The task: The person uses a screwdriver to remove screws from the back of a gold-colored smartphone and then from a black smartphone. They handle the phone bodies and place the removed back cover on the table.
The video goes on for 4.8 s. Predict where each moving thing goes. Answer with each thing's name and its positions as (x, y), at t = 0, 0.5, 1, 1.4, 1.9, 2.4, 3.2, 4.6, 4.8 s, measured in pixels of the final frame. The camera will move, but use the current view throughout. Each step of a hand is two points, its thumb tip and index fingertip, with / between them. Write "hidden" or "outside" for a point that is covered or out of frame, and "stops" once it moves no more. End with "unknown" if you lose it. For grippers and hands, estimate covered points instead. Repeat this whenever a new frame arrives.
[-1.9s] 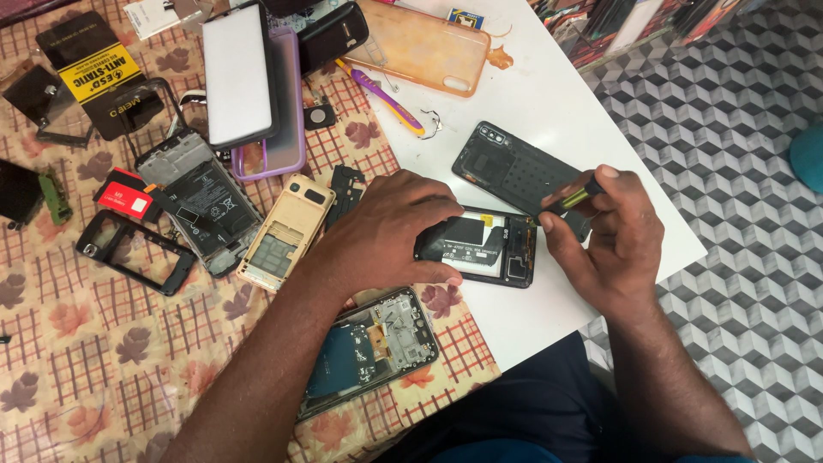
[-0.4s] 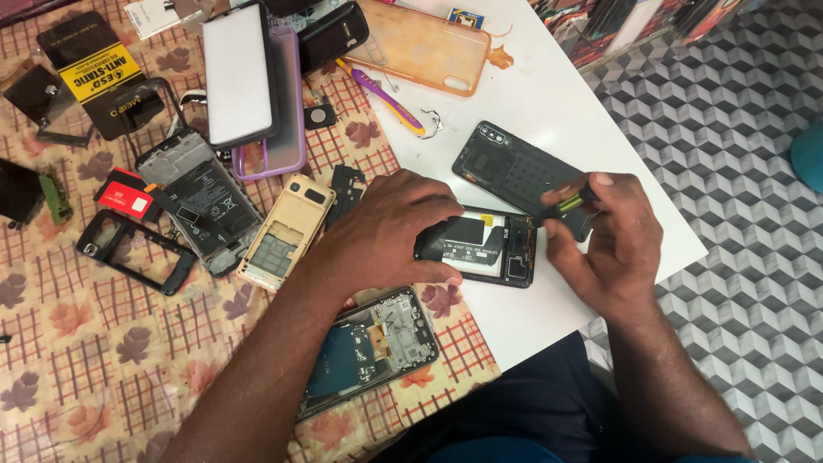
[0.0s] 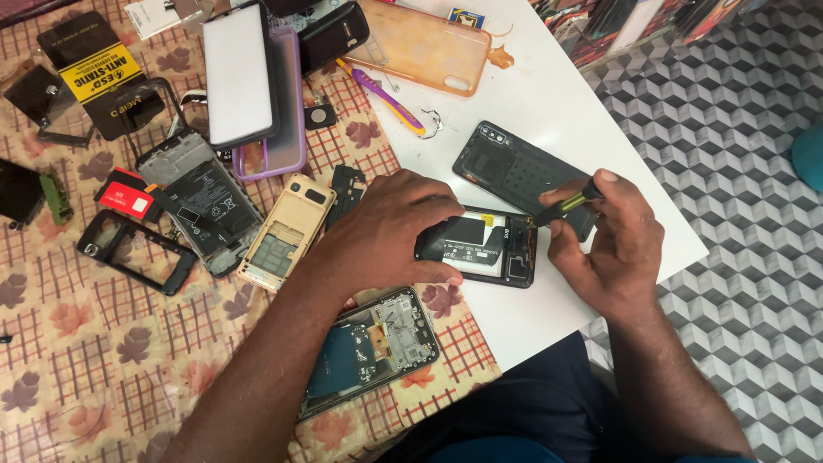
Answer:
right hand: (555, 221)/(598, 167) (533, 233)/(591, 174) (547, 221)/(598, 163) (550, 225)/(597, 169) (556, 225)/(608, 167) (557, 223)/(605, 168) (547, 218)/(594, 163) (549, 215)/(598, 163) (548, 211)/(611, 154)

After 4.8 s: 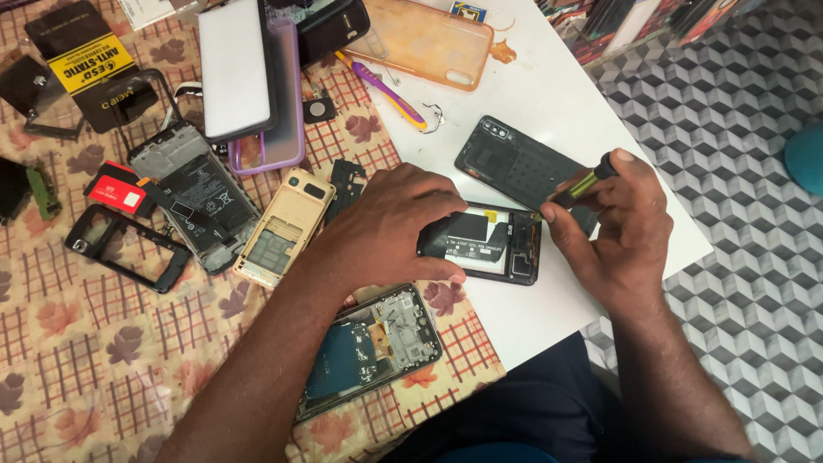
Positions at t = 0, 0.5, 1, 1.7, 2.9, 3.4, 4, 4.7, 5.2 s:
green and black precision screwdriver: (580, 188) (576, 195) (580, 191) (581, 190) (596, 188) (585, 188) (586, 165) (527, 207) (508, 221)
right hand: (550, 209)/(616, 151) (548, 223)/(600, 161) (540, 227)/(610, 161) (545, 224)/(610, 158) (572, 204)/(643, 150) (562, 205)/(623, 146) (573, 179)/(633, 113) (519, 236)/(490, 174) (520, 245)/(473, 183)

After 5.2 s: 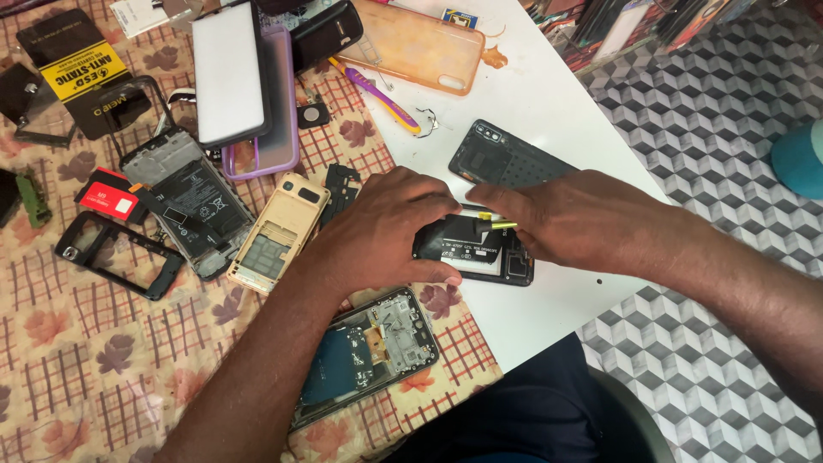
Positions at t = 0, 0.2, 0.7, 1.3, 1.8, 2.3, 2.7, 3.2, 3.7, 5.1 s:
green and black precision screwdriver: (504, 224) (505, 225) (499, 212) (583, 166) (570, 178) (573, 180) (574, 180) (582, 184) (579, 184) (572, 190)
right hand: (517, 247)/(469, 186) (509, 244)/(468, 195) (521, 244)/(487, 195) (573, 195)/(574, 154) (554, 202)/(605, 137) (559, 202)/(611, 141) (560, 202)/(610, 145) (564, 202)/(623, 157) (557, 213)/(617, 164) (547, 218)/(594, 158)

